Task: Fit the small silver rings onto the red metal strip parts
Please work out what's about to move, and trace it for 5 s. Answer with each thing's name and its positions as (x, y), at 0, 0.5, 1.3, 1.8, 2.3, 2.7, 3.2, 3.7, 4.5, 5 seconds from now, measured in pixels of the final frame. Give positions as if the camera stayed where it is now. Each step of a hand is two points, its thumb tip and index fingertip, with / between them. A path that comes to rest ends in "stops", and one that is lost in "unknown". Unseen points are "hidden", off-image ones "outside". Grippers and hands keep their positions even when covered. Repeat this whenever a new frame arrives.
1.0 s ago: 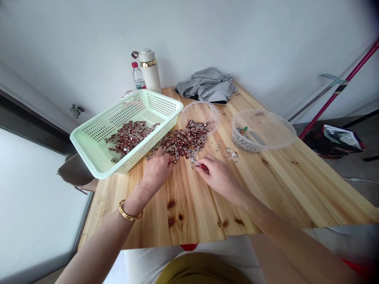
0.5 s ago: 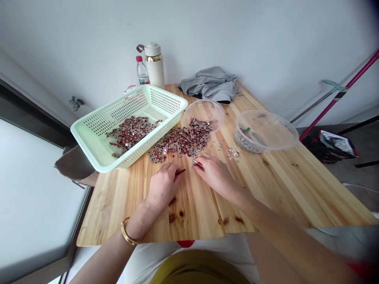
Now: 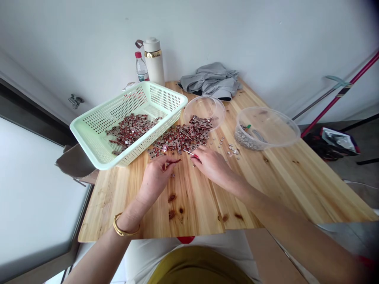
red-handled screwdriver: (193, 155) (197, 171) (204, 168) (198, 173) (196, 174) (197, 184) (212, 158) (204, 158) (190, 172) (190, 173)
long red metal strip: (174, 162) (181, 177) (184, 177) (184, 177) (183, 176) (184, 177) (184, 175) (183, 176) (182, 180) (181, 179)
left hand: (173, 166)/(178, 163) (182, 179)/(185, 179) (184, 179)/(187, 179) (182, 178)/(185, 180) (182, 177)/(186, 179) (181, 177)/(184, 180) (182, 177)/(183, 178) (181, 177)/(182, 178) (179, 182)/(176, 182) (180, 180)/(181, 178)
right hand: (194, 158)/(194, 161) (192, 173)/(192, 177) (196, 171)/(197, 174) (194, 174)/(193, 178) (194, 174)/(192, 179) (199, 182)/(187, 179) (208, 158)/(209, 163) (201, 160)/(202, 163) (187, 174)/(190, 178) (187, 174)/(189, 176)

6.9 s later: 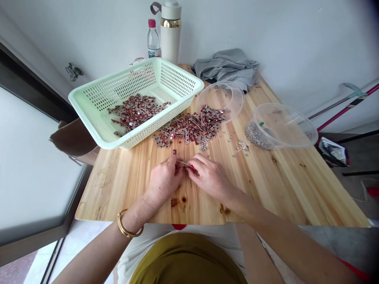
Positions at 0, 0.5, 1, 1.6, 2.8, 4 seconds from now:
red-handled screwdriver: (190, 166) (194, 171) (192, 175) (194, 175) (192, 176) (214, 170)
left hand: (179, 168)/(180, 162) (178, 168)/(182, 164) (179, 169)/(182, 168) (179, 169)/(182, 170) (179, 169)/(182, 170) (179, 169)/(185, 167)
right hand: (191, 166)/(190, 171) (194, 170)/(188, 168) (198, 183)/(189, 168) (199, 180)/(189, 170) (198, 181)/(187, 169) (207, 171)/(201, 167)

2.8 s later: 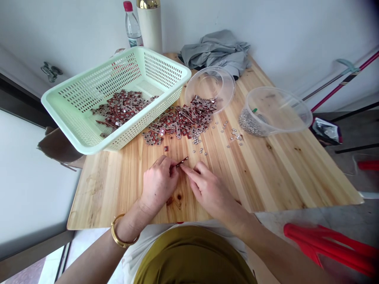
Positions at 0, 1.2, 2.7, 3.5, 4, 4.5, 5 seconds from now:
red-handled screwdriver: (186, 173) (207, 164) (190, 160) (193, 165) (192, 169) (188, 169) (197, 166)
left hand: (172, 167)/(175, 167) (172, 167)/(178, 164) (172, 165)/(180, 162) (170, 164)/(177, 162) (172, 166)/(178, 161) (172, 166)/(177, 162) (178, 161)/(178, 164)
right hand: (192, 178)/(180, 166) (200, 167)/(194, 163) (188, 161)/(187, 164) (189, 167)/(182, 158) (194, 169)/(184, 163) (193, 173)/(183, 163) (198, 169)/(189, 160)

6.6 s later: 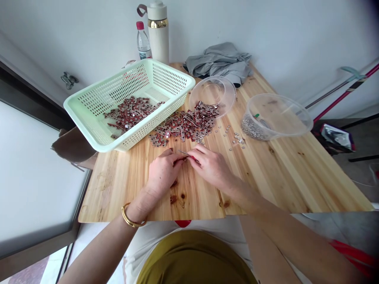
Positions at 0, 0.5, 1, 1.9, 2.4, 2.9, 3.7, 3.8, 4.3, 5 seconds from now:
red-handled screwdriver: (191, 157) (188, 159) (188, 155) (193, 161) (191, 161) (204, 161) (220, 158) (216, 159) (204, 164) (194, 152)
long red metal strip: (181, 159) (179, 159) (180, 159) (182, 158) (181, 158) (182, 156) (107, 109) stops
short red metal piece: hidden hidden hidden hidden hidden hidden (171, 159) (176, 161) (191, 162) (183, 163)
left hand: (181, 160)/(186, 157) (179, 160)/(182, 159) (180, 159)/(183, 156) (179, 159)/(181, 158) (179, 159)/(182, 159) (181, 159)/(184, 156) (171, 159)/(172, 161) (177, 158)/(176, 163) (195, 162)/(186, 162) (179, 162)/(184, 164)
right hand: (190, 157)/(187, 159) (188, 162)/(188, 165) (188, 155)/(187, 158) (195, 164)/(187, 156) (198, 166)/(187, 158) (206, 164)/(196, 154) (218, 160)/(211, 156) (215, 161)/(208, 158) (197, 165)/(196, 166) (202, 153)/(198, 156)

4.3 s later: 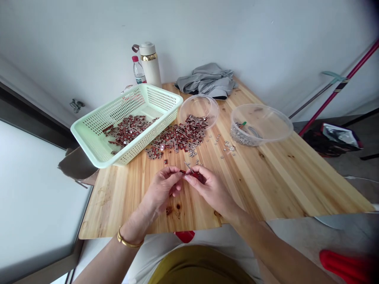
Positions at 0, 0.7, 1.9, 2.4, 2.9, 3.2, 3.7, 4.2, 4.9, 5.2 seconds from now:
red-handled screwdriver: (195, 174) (188, 162) (180, 177) (195, 170) (188, 177) (188, 175) (181, 164) (174, 164) (179, 171) (179, 174)
short red metal piece: (182, 172) (178, 174) (172, 171) (178, 173) (179, 174) (179, 172) (168, 174) (164, 174) (175, 174) (176, 175)
left hand: (184, 172)/(179, 173) (174, 173)/(178, 175) (173, 169)/(175, 172) (174, 176)/(176, 177) (174, 175)/(175, 178) (174, 174)/(175, 177) (162, 177)/(165, 179) (160, 177)/(162, 177) (172, 176)/(175, 176) (173, 176)/(175, 178)
right hand: (188, 175)/(188, 176) (195, 163)/(192, 166) (185, 177)/(172, 170) (192, 174)/(184, 165) (193, 180)/(184, 179) (193, 179)/(184, 177) (180, 168)/(178, 166) (172, 166)/(172, 169) (181, 171)/(178, 175) (183, 175)/(179, 178)

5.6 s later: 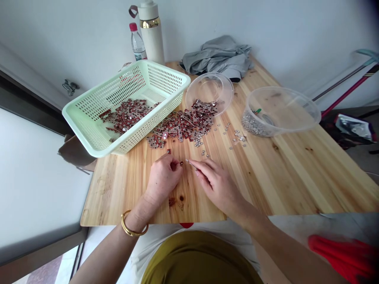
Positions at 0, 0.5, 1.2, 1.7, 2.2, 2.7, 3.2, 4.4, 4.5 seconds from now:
red-handled screwdriver: (196, 169) (192, 169) (190, 171) (212, 163) (224, 152) (202, 149) (208, 144) (217, 150) (217, 150)
short red metal piece: (181, 163) (181, 162) (181, 164) (133, 120) hidden hidden hidden hidden hidden
small square red metal piece: (169, 151) (169, 151) (169, 151) (169, 151) (168, 151) (184, 163) (187, 163) stops
left hand: (176, 165)/(178, 168) (176, 164)/(178, 167) (176, 164)/(178, 168) (137, 131)/(140, 126) (165, 153)/(171, 153) (181, 163)/(183, 165) stops
right hand: (199, 171)/(187, 161) (196, 173)/(184, 164) (195, 175)/(183, 165) (214, 166)/(203, 158) (222, 153)/(214, 149) (209, 151)/(206, 153) (209, 144)/(209, 148) (215, 152)/(217, 157) (214, 153)/(217, 158)

